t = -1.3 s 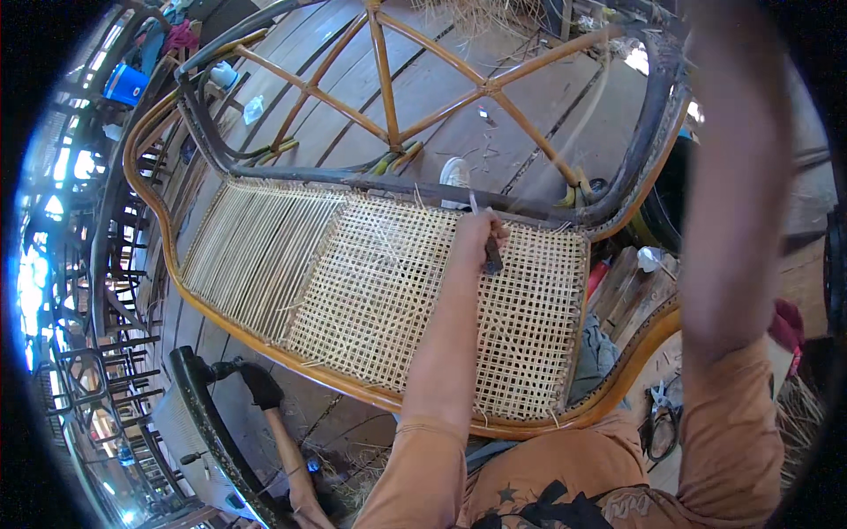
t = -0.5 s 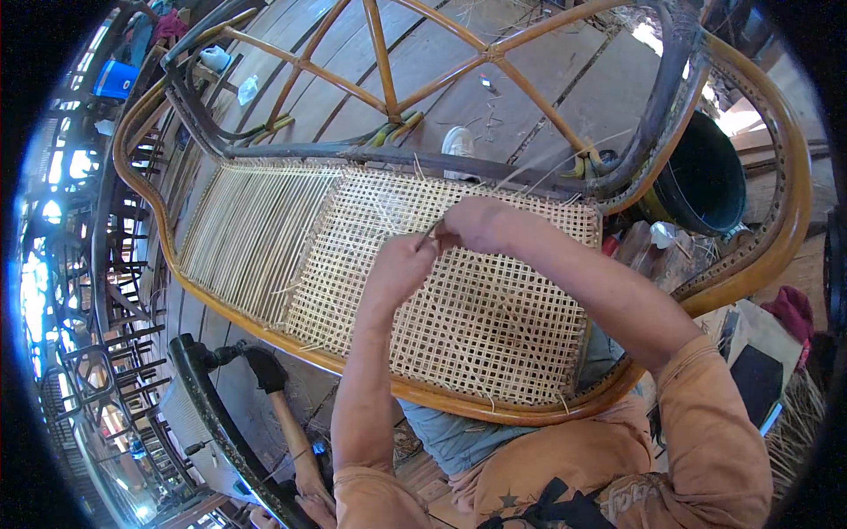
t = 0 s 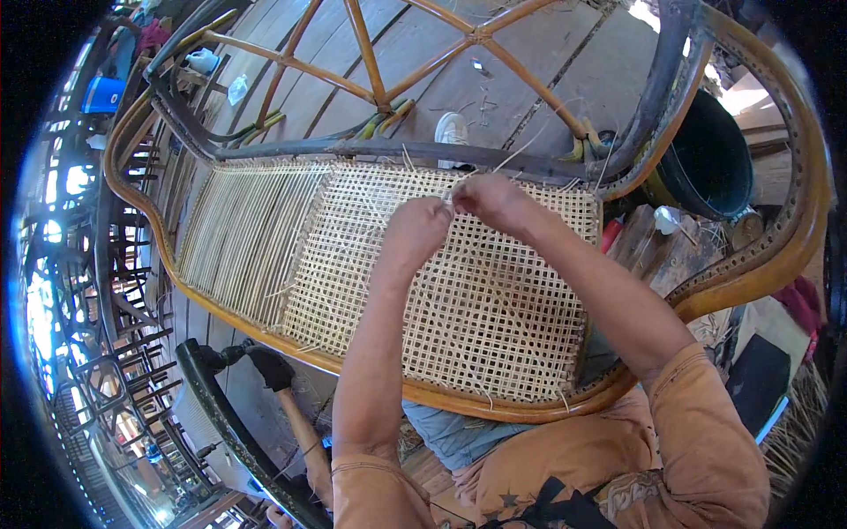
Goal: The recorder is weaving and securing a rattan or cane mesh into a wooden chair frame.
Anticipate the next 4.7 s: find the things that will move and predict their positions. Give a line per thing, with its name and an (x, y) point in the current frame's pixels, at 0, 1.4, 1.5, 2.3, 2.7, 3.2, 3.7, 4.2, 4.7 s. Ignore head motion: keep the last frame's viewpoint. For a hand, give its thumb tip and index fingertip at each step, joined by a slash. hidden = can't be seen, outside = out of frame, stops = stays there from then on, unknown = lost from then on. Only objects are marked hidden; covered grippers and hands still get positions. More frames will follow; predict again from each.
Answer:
black-handled knife: (431, 214) (417, 204) (417, 204) (422, 208) (356, 213) (414, 193) (421, 201) (408, 203) (359, 231)
thin rattan strand: (496, 169) (500, 149) (498, 149) (499, 154) (506, 149) (503, 162) (504, 162) (495, 160) (491, 164)
left hand: (444, 208)/(432, 220) (439, 195)/(432, 197) (440, 195)/(434, 196) (461, 206)/(449, 204) (400, 209)/(379, 207) (438, 199)/(438, 196) (451, 207)/(444, 202) (434, 204)/(427, 200) (399, 215)/(383, 217)
right hand: (465, 209)/(465, 211) (492, 196)/(501, 195) (493, 197)/(501, 195) (495, 197)/(500, 198) (449, 184)/(454, 187) (481, 206)/(485, 206) (481, 207)/(491, 205) (477, 204)/(482, 197) (492, 196)/(503, 191)

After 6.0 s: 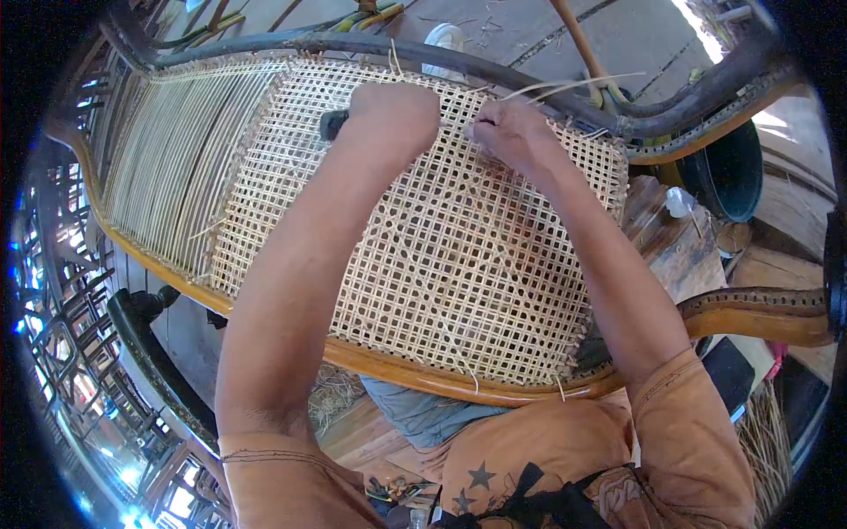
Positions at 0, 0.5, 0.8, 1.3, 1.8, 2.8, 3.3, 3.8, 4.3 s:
black-handled knife: (375, 124) (398, 105) (386, 126) (285, 137) (368, 117) (374, 138) (281, 158) (345, 141) (366, 133)
left hand: (418, 122)/(407, 120) (438, 127)/(432, 122) (444, 135)/(423, 128) (343, 126)/(314, 132) (414, 123)/(404, 119) (430, 139)/(407, 133) (342, 133)/(310, 146) (394, 135)/(382, 135) (414, 145)/(403, 137)
right hand: (473, 128)/(484, 133) (488, 138)/(498, 142) (477, 135)/(480, 136) (445, 116)/(447, 119) (459, 133)/(469, 139) (461, 141)/(479, 148) (455, 125)/(461, 126) (446, 141)/(462, 143) (453, 149)/(462, 146)

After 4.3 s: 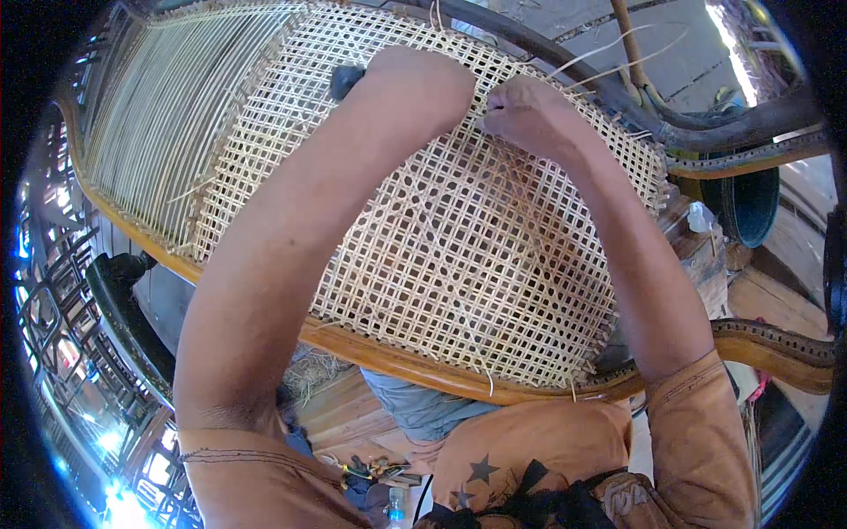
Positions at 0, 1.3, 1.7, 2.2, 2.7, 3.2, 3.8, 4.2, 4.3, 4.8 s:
black-handled knife: (386, 90) (359, 110) (382, 105) (407, 98) (289, 154) (103, 336) (387, 124) (391, 129) (398, 129) (278, 186)
thin rattan strand: (572, 62) (573, 60) (581, 51) (556, 73) (453, 117) (355, 152) (461, 108) (459, 108) (462, 108) (414, 123)
left hand: (442, 110)/(429, 100) (377, 103)/(356, 112) (401, 94)/(382, 104) (467, 81)/(455, 97) (303, 160)/(288, 162) (114, 321)/(111, 310) (418, 126)/(381, 125) (414, 126)/(385, 123) (422, 129)/(388, 133) (323, 168)/(292, 189)
right hand: (487, 121)/(495, 120) (565, 102)/(565, 115) (552, 80)/(549, 96) (569, 87)/(556, 104) (552, 104)/(546, 97) (525, 92)/(519, 81) (518, 96)/(519, 87) (519, 99)/(511, 92) (521, 100)/(513, 91) (527, 104)/(523, 104)

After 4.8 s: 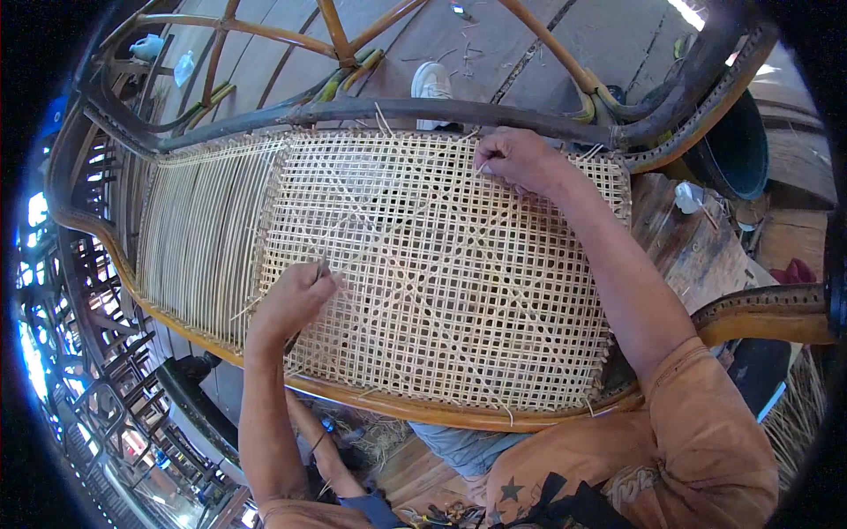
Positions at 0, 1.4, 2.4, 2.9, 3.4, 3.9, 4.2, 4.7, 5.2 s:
black-handled knife: (310, 296) (290, 337) (401, 280) (740, 174) (545, 199) (529, 189) (522, 195) (518, 189) (511, 191)
thin rattan strand: (397, 222) (396, 226) (438, 211) (419, 201) (432, 191) (431, 178) (427, 180) (394, 217) (395, 222)
left hand: (339, 276)/(322, 295) (315, 307)/(308, 326) (377, 236)/(393, 235) (403, 223)/(408, 203) (417, 198)/(406, 228) (408, 193)/(395, 225) (410, 198)/(402, 224) (391, 212)/(395, 230) (388, 213)/(390, 234)
right hand: (486, 167)/(483, 168) (485, 170)/(483, 165) (410, 251)/(404, 269) (745, 148)/(701, 153) (520, 169)/(535, 194) (507, 186)/(529, 192) (514, 201)/(529, 191) (508, 194)/(532, 191) (503, 191)/(519, 193)

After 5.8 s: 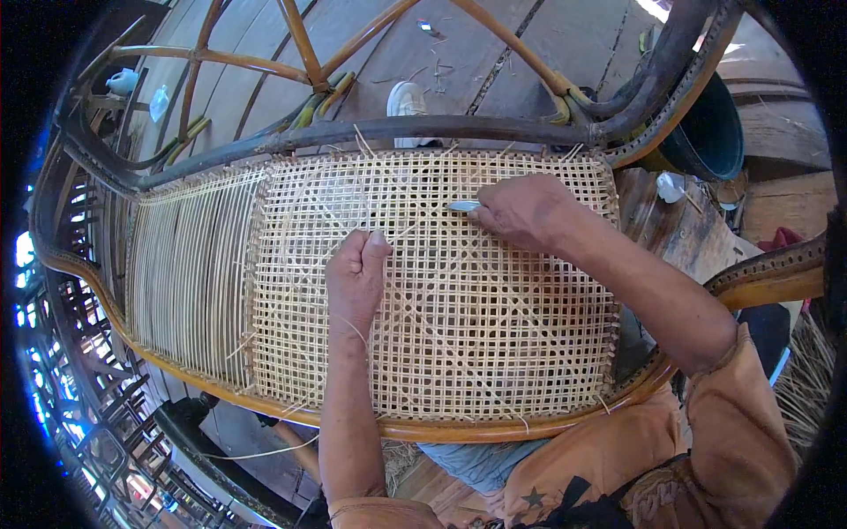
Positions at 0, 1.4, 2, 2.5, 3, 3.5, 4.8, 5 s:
black-handled knife: (492, 210) (491, 444) (458, 404) (391, 275) (244, 409) (236, 397) (587, 437) (496, 454)
thin rattan strand: (384, 246) hidden hidden (352, 284) (220, 377) (224, 384) (640, 394) (683, 269)
black-handled scissors: (696, 337) (696, 337) (685, 339) (700, 392) (597, 403) (308, 418) hidden hidden
left hand: (379, 234)/(383, 255) (507, 435)/(483, 419) (430, 371)/(439, 368) (365, 226)/(372, 242) (218, 374)/(233, 377) (219, 371)/(230, 373) (609, 435)/(603, 417) (519, 442)/(507, 427)
right hand: (479, 214)/(503, 213) (498, 451)/(496, 439) (677, 357)/(683, 350) (699, 393)/(694, 380) (568, 406)/(558, 391) (246, 397)/(281, 412) (642, 415)/(629, 405) (620, 344)/(612, 353)

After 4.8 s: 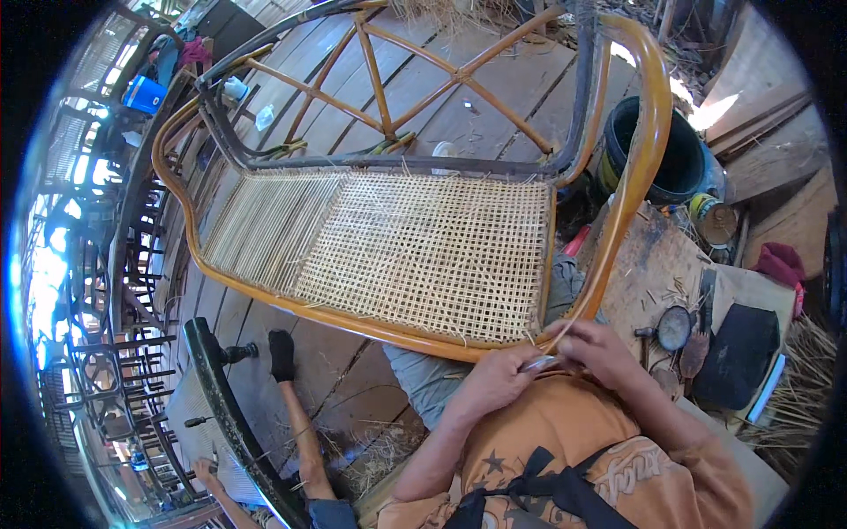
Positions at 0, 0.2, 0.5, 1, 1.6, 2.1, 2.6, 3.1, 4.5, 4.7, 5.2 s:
black-handled knife: (521, 369) (444, 372) (351, 347) (338, 333) (330, 337) (338, 327) (332, 336) (328, 336) (297, 290) (290, 295) (278, 309)
thin rattan strand: (566, 328) (572, 211) (508, 238) (452, 261) (448, 260) (448, 263) (444, 275) (523, 280) (401, 235) (405, 234) (393, 227)
left hand: (541, 367)/(540, 357) (463, 362)/(458, 354) (368, 338)/(366, 341) (354, 320)/(350, 333) (344, 319)/(345, 330) (350, 324)/(348, 332) (346, 321)/(343, 332) (344, 321)/(343, 332) (298, 290)/(297, 295) (294, 291)/(291, 297) (278, 294)/(281, 299)
right hand: (565, 341)/(557, 338) (530, 264)/(530, 278) (532, 208)/(534, 219) (552, 198)/(555, 200) (556, 191)/(561, 197) (561, 186)/(565, 187) (563, 218)/(559, 214) (609, 252)/(605, 243) (508, 184)/(512, 183) (503, 183)/(506, 182) (491, 172)/(494, 172)

